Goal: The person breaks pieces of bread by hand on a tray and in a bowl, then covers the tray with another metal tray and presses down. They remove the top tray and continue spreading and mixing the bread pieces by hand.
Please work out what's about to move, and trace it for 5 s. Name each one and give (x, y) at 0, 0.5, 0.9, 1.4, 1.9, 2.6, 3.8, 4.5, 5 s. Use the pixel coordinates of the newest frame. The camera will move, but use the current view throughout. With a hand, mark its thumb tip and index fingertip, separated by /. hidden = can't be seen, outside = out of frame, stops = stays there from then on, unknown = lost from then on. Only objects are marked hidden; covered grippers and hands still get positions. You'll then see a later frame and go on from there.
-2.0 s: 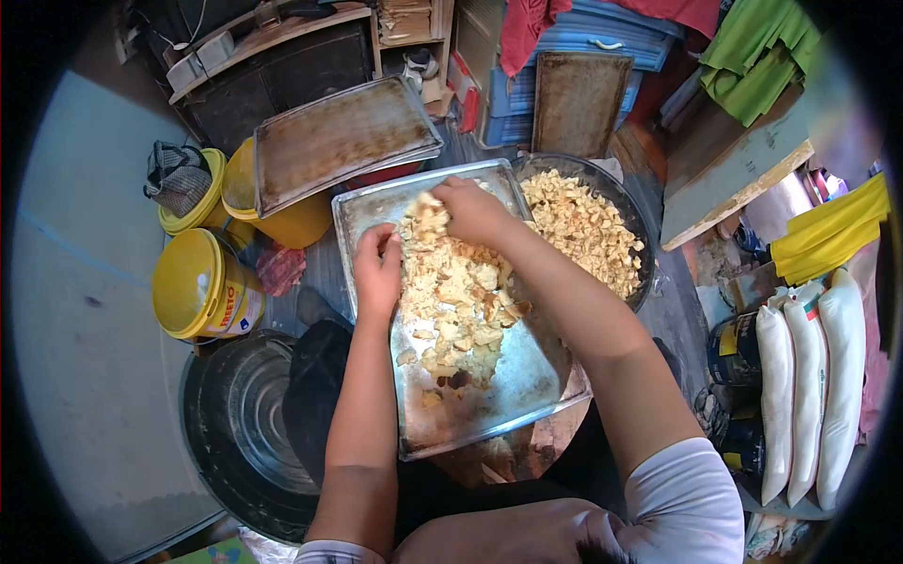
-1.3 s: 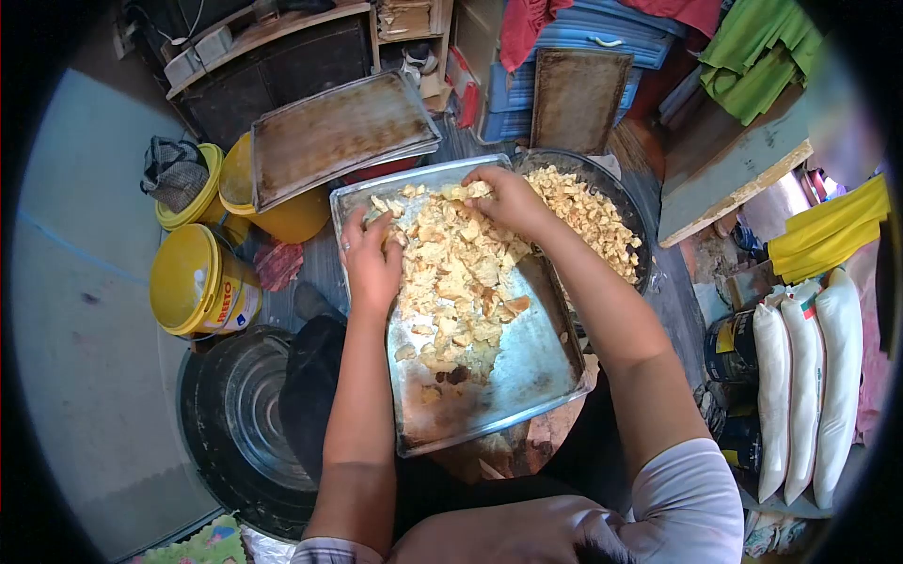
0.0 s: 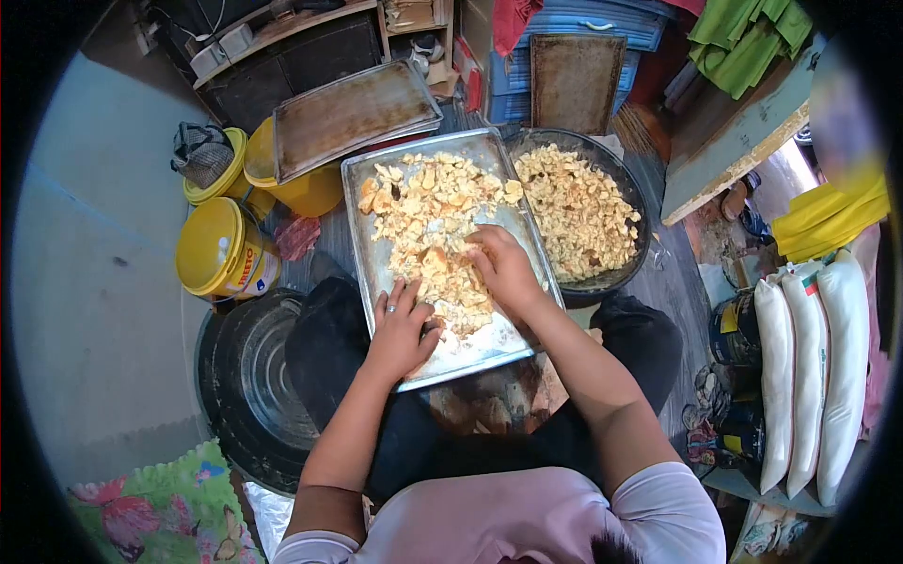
metal tray of bread pieces: (444, 257) (444, 257) (444, 257) (444, 257) (456, 256) (465, 248) (464, 225) (450, 234) (452, 258)
handful of bread pieces: hidden hidden hidden hidden hidden hidden hidden (575, 212) (503, 173)
left hand: (439, 333)/(430, 308) (453, 377)/(450, 336) (449, 375)/(435, 330) (473, 346)/(458, 300) (494, 310)/(491, 270) (503, 328)/(499, 279) (442, 262)/(431, 223) (414, 255)/(404, 232) (370, 233)/(366, 222)
right hand: (472, 252)/(470, 240) (477, 354)/(463, 327) (464, 373)/(450, 335) (498, 334)/(500, 309) (523, 351)/(524, 331) (576, 254)/(591, 241) (505, 248)/(518, 230) (561, 210)/(573, 205) (484, 191)/(500, 162)

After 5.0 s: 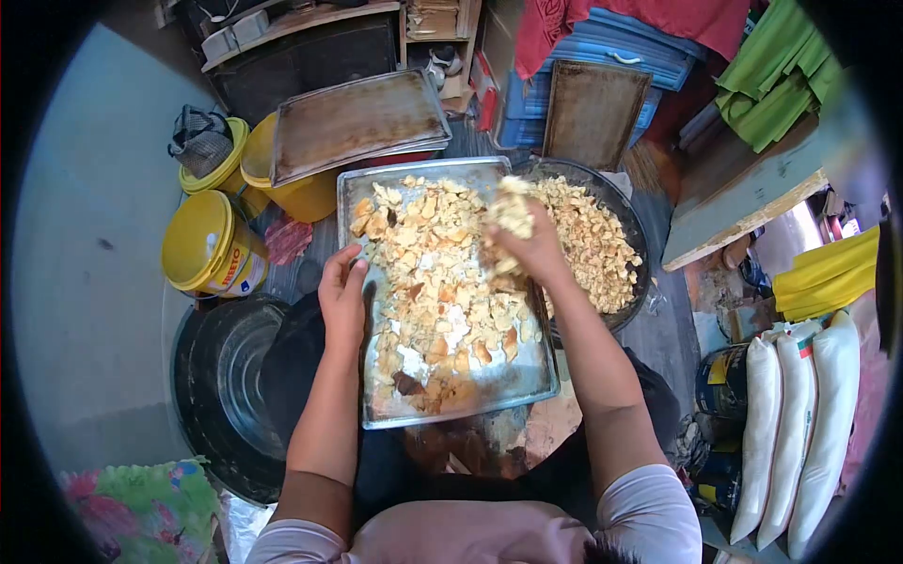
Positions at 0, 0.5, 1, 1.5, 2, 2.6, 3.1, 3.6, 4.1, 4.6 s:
handful of bread pieces: (511, 211) (412, 247) hidden hidden hidden hidden hidden hidden hidden hidden
left hand: (360, 261)/(357, 248) (328, 249)/(349, 242) (357, 262)/(367, 257) (378, 284)/(376, 267) (433, 393)/(432, 372) (439, 421)/(445, 383) (454, 414)/(460, 379) (477, 354)/(473, 311) (455, 320)/(446, 278) (396, 386)/(385, 343)
right hand: (487, 229)/(509, 198) (415, 265)/(417, 222) (404, 342)/(381, 328) (482, 370)/(497, 336) (451, 381)/(448, 353) (478, 396)/(476, 367) (481, 408)/(478, 374) (493, 363)/(498, 328) (488, 307)/(493, 269) (419, 370)/(411, 328)

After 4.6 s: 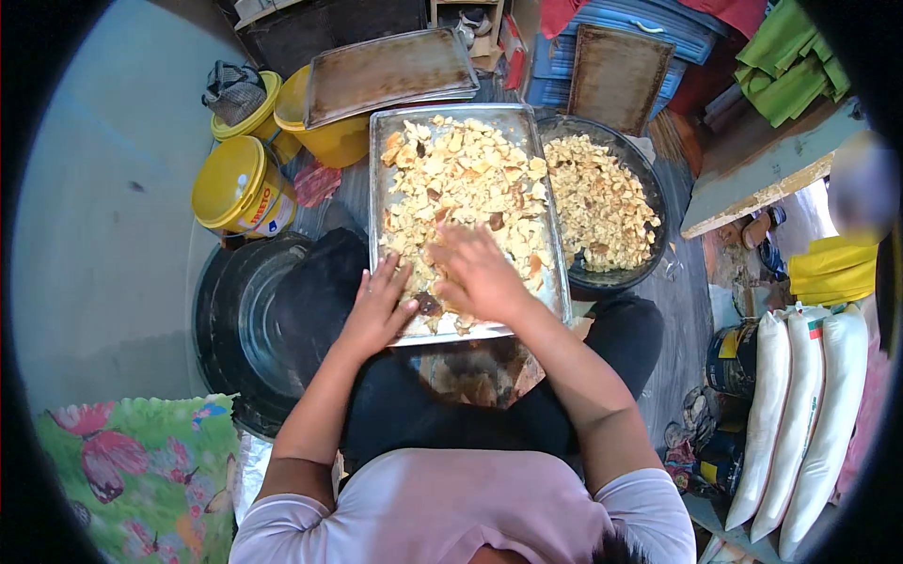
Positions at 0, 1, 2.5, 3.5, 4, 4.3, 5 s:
metal tray of bread pieces: (466, 221) (466, 221) (466, 221) (466, 221) (478, 209) (485, 199) (463, 212)
left hand: (414, 300)/(407, 260) (404, 299)/(399, 276) (452, 252)/(452, 214) (453, 289)/(443, 236) (482, 328)/(500, 275) (443, 208)/(420, 173) (401, 145)/(399, 125)
right hand: (437, 282)/(432, 241) (425, 320)/(419, 282) (491, 250)/(494, 209) unknown

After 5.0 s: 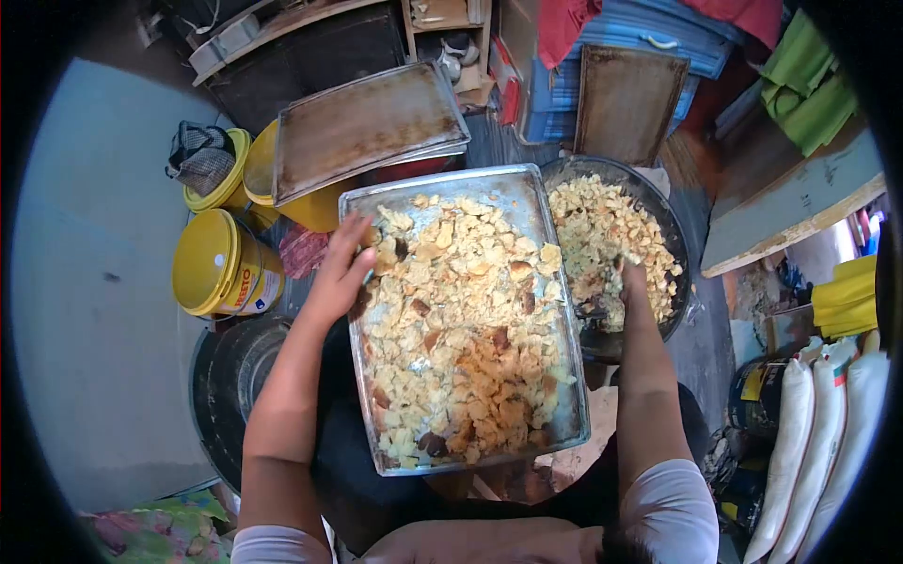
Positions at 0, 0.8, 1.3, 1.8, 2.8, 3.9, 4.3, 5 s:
handful of bread pieces: (625, 261) (392, 196) (448, 179) (384, 200) hidden hidden hidden hidden
left hand: (373, 249)/(370, 218) (325, 212)/(349, 191) (391, 226)/(379, 187) (358, 201)/(369, 183) (400, 229)/(399, 213) (442, 269)/(439, 229) (470, 316)/(476, 266) (490, 340)/(497, 287)
right hand: (621, 254)/(629, 253) (384, 203)/(386, 175) (443, 196)/(434, 172) (389, 209)/(375, 186) (508, 205)/(506, 187) (510, 190)/(509, 177) (527, 205)/(517, 188) (555, 278)/(551, 262)

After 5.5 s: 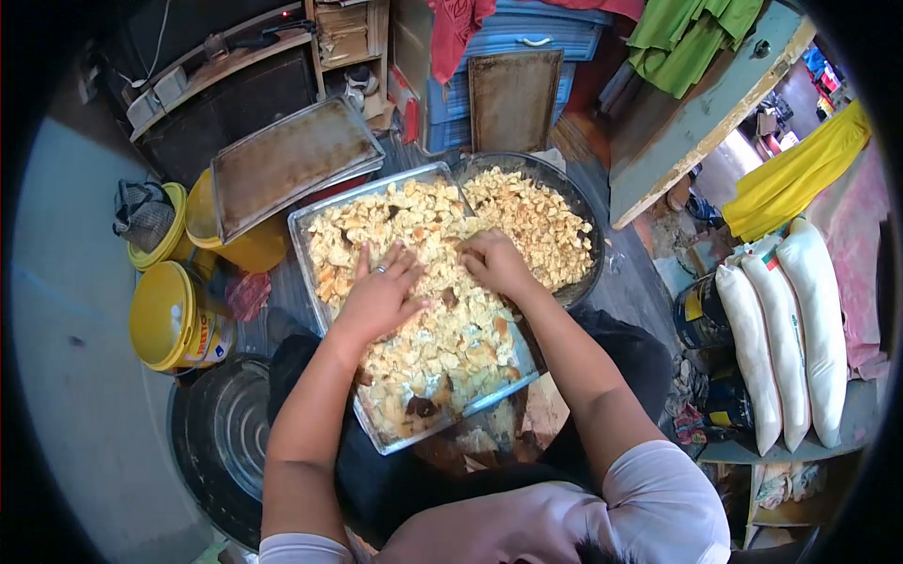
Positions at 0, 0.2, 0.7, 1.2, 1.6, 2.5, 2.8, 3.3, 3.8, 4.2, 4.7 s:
left hand: (426, 299)/(420, 265) (413, 329)/(400, 292) (432, 370)/(418, 327) (445, 399)/(424, 362) (447, 402)/(428, 368) (452, 360)/(430, 324) (458, 413)/(450, 371) (430, 379)/(401, 342) (374, 254)/(356, 228) (355, 251)/(339, 223) (365, 250)/(349, 220)
right hand: (466, 255)/(464, 246) (455, 279)/(451, 258) (472, 385)/(454, 346) (464, 407)/(448, 358) (457, 409)/(438, 367) (489, 381)/(477, 339) (484, 395)/(466, 366) (467, 392)/(450, 356) (465, 357)/(454, 322) (447, 292)/(439, 257) (378, 229)/(373, 198)

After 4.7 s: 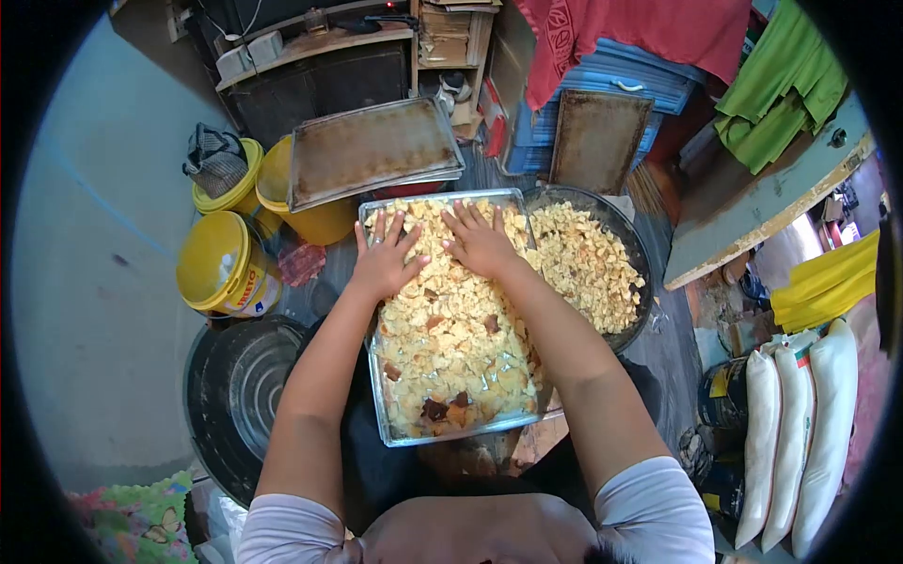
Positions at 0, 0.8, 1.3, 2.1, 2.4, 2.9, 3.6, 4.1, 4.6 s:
left hand: (427, 257)/(418, 224) (426, 314)/(414, 276) (405, 311)/(382, 280) (397, 283)/(370, 252) (393, 260)/(367, 237) (389, 259)/(366, 238) (310, 214)/(304, 215) (295, 181)/(299, 188) (302, 189)/(282, 187)
right hand: (444, 240)/(445, 209) (478, 313)/(481, 277) (466, 340)/(476, 299) (518, 279)/(541, 250) (515, 271)/(539, 243) (428, 231)/(448, 193) (393, 281)/(404, 241) stops

